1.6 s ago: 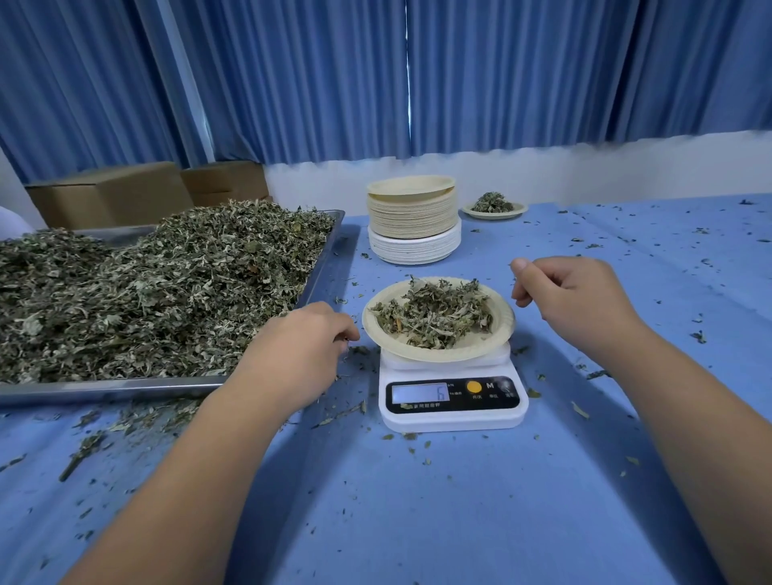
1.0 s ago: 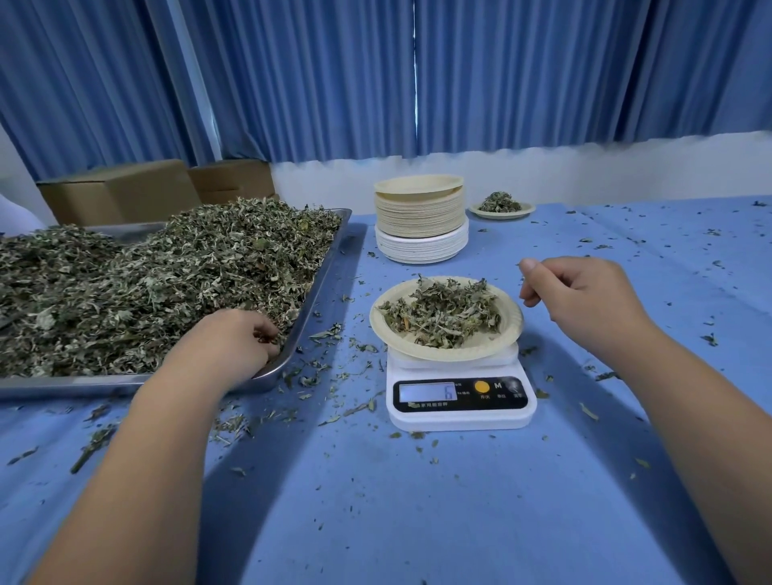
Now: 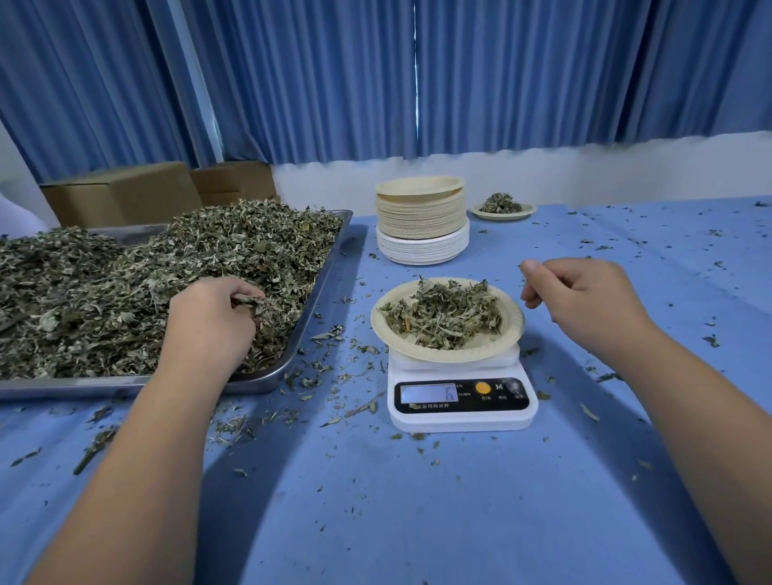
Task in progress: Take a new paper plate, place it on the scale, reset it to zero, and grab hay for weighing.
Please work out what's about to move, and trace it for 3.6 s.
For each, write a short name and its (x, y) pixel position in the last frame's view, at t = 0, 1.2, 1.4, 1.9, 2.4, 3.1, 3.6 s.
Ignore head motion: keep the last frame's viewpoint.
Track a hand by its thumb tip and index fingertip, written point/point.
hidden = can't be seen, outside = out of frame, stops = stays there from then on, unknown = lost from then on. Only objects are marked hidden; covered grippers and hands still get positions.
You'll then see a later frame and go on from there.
beige paper plate: (448, 320) (448, 320) (448, 320) (448, 320) (448, 320) (448, 321) (470, 299)
pinch of hay: (250, 300) (387, 272) (428, 299) (419, 323) (419, 323) (419, 323) (444, 303)
left hand: (234, 304)/(264, 296) (369, 264)/(402, 251) (418, 286)/(442, 280) (367, 250)/(385, 246) (274, 294)/(275, 283) (392, 293)/(369, 315) (393, 276)/(400, 316)
right hand: (527, 260)/(523, 300) (522, 264)/(522, 304) (522, 263)/(522, 305) (525, 262)/(523, 303) (531, 262)/(528, 303) (513, 283)/(511, 307) (526, 285)/(520, 284)

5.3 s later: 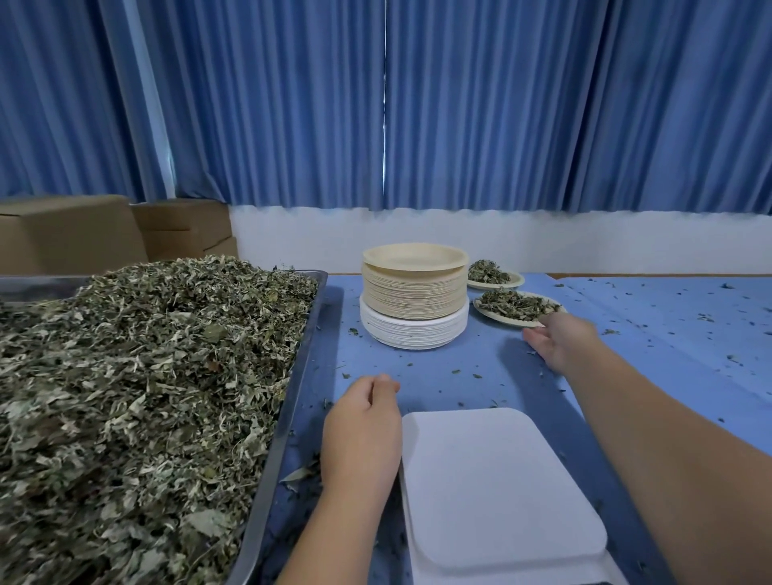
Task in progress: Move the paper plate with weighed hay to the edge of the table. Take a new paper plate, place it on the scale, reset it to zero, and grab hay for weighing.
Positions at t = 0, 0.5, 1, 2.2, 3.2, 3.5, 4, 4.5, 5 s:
beige paper plate: (415, 258) (406, 257) (419, 245) (498, 472) (503, 476) stops
left hand: (379, 375)/(401, 389) (378, 375)/(401, 387) (383, 372)/(393, 399) (375, 400)/(384, 416) (288, 451)/(242, 462) (300, 498)/(245, 512) (311, 536)/(265, 519) (288, 522)/(215, 544) (278, 408)/(247, 437)
right hand: (537, 322)/(539, 319) (417, 268)/(417, 248) (464, 252)/(453, 266) (619, 500)/(577, 528) (647, 448)/(624, 433) (645, 449)/(621, 447) (639, 444)/(622, 455) stops

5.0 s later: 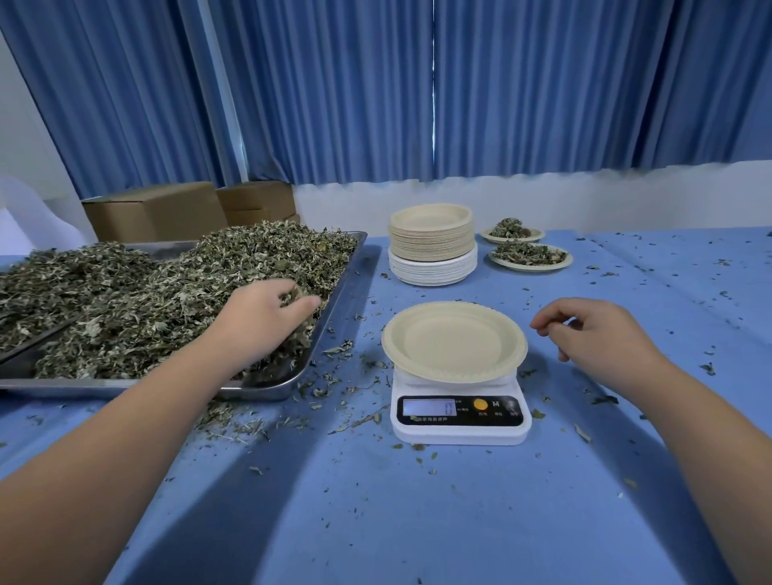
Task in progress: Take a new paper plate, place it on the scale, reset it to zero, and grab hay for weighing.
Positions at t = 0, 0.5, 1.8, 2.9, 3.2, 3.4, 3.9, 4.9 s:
handful of hay: (291, 299) (434, 282) (441, 340) stops
left hand: (316, 294)/(300, 313) (467, 280)/(447, 290) (374, 358)/(368, 355) (384, 365)/(389, 366) (371, 373)/(373, 372) (370, 375)/(370, 369) (363, 378)/(362, 380) (377, 388)/(361, 371)

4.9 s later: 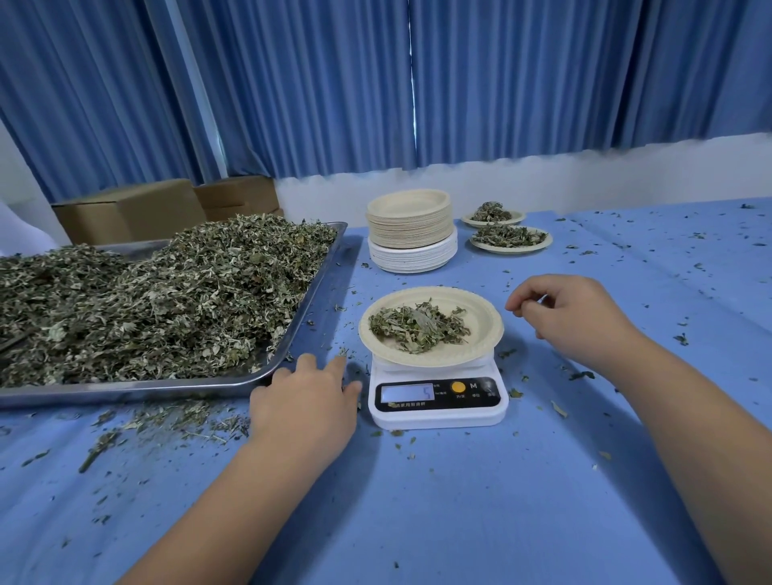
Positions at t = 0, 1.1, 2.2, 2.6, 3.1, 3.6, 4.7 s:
clump of hay: hidden hidden hidden hidden hidden (284, 304) (277, 289)
left hand: (355, 378)/(340, 361) (308, 387)/(330, 384) (430, 274)/(442, 261) (293, 274)/(312, 264) (291, 297)/(282, 257) (263, 300)/(290, 298) (275, 288)/(274, 286)

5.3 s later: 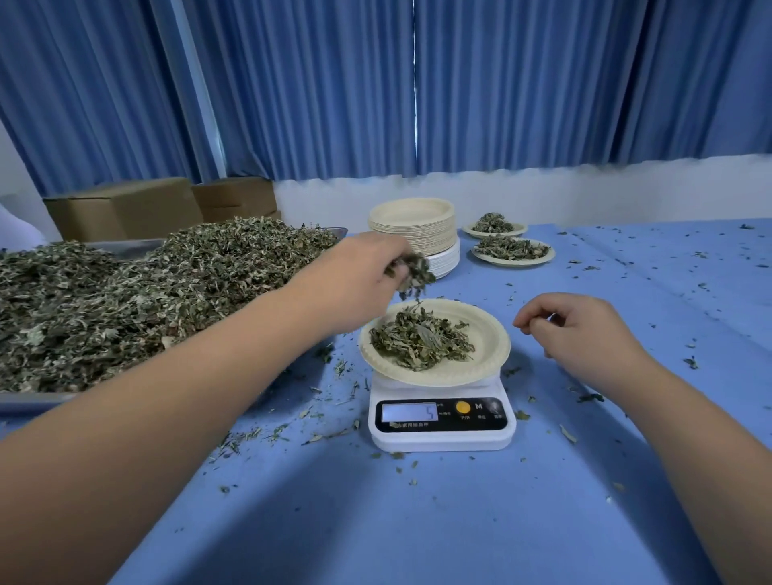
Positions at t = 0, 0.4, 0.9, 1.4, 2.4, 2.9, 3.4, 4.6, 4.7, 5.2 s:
clump of hay: (413, 273) (454, 317) (476, 331) (476, 331) (476, 331) (476, 331) (476, 331) (377, 262) (341, 262) (251, 301)
left hand: (405, 260)/(410, 262) (447, 281)/(452, 267) (341, 320)/(357, 306) (335, 369)/(341, 374) (289, 306)/(309, 298) (352, 305)/(346, 319) (487, 306)/(497, 281) (374, 259)/(384, 249) (338, 261)/(346, 249) (252, 299)/(260, 290)

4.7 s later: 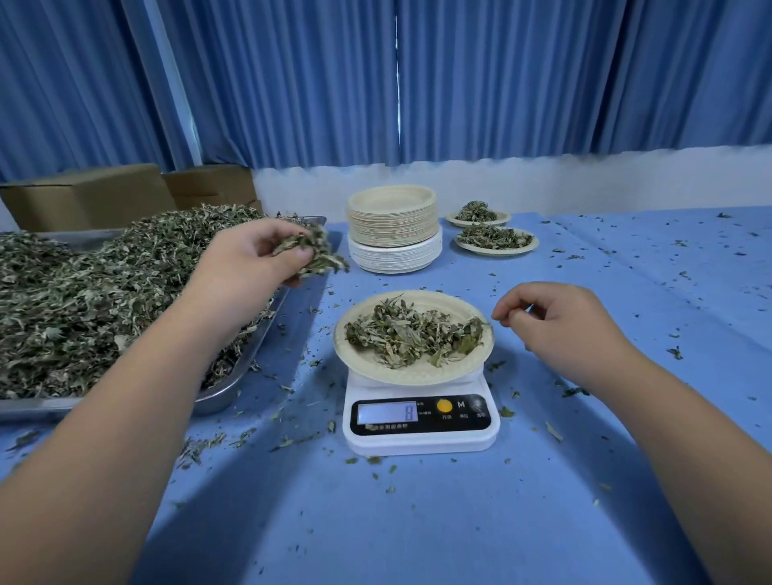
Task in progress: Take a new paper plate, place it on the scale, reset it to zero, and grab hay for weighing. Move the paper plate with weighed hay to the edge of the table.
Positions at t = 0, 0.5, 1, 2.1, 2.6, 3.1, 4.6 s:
beige paper plate: (414, 337) (414, 337) (414, 337) (417, 336) (430, 318) (506, 297) (474, 273)
handful of hay: (388, 333) (388, 333) (388, 333) (390, 331) (400, 310) (481, 288) hidden
clump of hay: (311, 251) (215, 294) hidden hidden hidden hidden hidden
left hand: (308, 250)/(316, 237) (216, 293)/(224, 283) (233, 299)/(236, 295) (343, 308)/(350, 330) (344, 294)/(373, 294) (341, 302)/(354, 299) (336, 305)/(336, 296)
right hand: (515, 313)/(494, 322) (514, 317)/(491, 325) (515, 316)/(492, 324) (474, 325)/(475, 333) (490, 309)/(487, 319) (553, 305)/(546, 311) (447, 244)/(443, 246)

